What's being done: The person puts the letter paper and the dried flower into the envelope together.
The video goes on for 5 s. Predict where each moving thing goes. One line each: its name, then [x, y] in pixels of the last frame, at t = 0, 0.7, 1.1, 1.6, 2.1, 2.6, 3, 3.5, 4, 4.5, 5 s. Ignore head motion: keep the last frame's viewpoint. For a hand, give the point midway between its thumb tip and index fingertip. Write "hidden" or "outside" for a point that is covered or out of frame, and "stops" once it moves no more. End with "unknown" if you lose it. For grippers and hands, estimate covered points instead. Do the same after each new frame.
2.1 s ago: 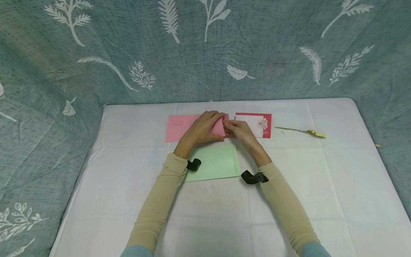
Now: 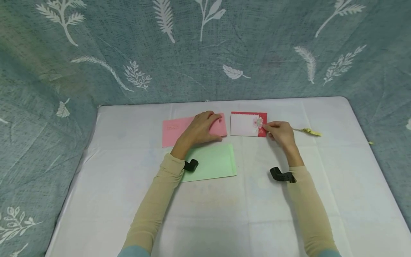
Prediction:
red and white floral letter card: [249, 124] [248, 122] [249, 122] [248, 121] [247, 118] [241, 122] [240, 121] [241, 124] [236, 126] [234, 127] [229, 127]
right hand: [255, 127] [254, 122] [255, 121] [255, 122] [254, 120] [248, 122] [247, 122] [247, 124] [244, 125] [242, 126] [237, 125]

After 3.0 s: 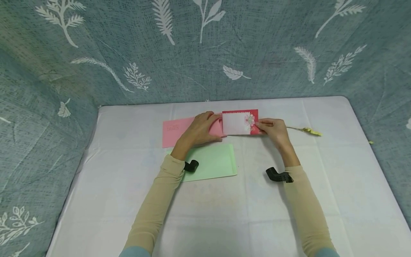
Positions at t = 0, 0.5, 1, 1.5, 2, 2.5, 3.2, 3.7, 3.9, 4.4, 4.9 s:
red and white floral letter card: [240, 122] [241, 125] [236, 127] [234, 127] [229, 128] [228, 127] [228, 128] stops
right hand: [247, 123] [247, 125] [244, 126] [242, 126] [237, 126] [235, 125] [231, 126] [228, 127] [226, 128] [222, 129] [219, 130]

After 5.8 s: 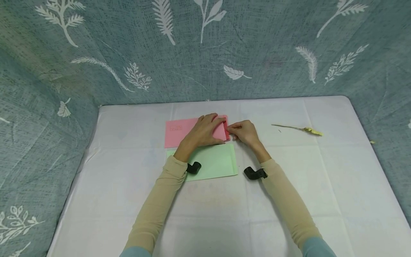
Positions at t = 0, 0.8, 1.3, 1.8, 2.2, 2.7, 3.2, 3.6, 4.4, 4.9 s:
right hand: [219, 128] [216, 129] [215, 130] [217, 128] [225, 128] [234, 129] [249, 128] [265, 127] [302, 124] [304, 131]

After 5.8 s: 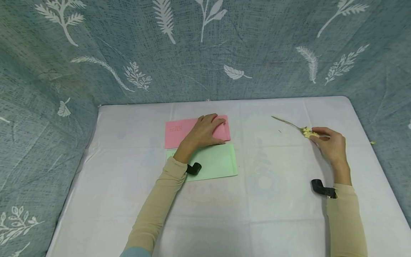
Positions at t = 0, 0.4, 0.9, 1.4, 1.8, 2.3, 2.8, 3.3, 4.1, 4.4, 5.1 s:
dried yellow flower with stem: [301, 128] [301, 129] [298, 130] [285, 126] [274, 127] [259, 128] [248, 132] [240, 130] [230, 126] [229, 126] [228, 129]
right hand: [301, 133] [301, 134] [299, 135] [287, 131] [279, 129] [265, 130] [254, 132] [245, 129] [234, 125] [230, 123] [224, 126]

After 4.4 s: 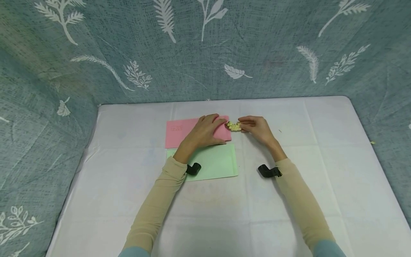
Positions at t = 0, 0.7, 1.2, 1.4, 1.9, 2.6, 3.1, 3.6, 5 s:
right hand: [230, 123] [225, 125] [220, 124] [219, 123] [217, 121] [216, 120] [216, 120] [219, 121] [225, 121]

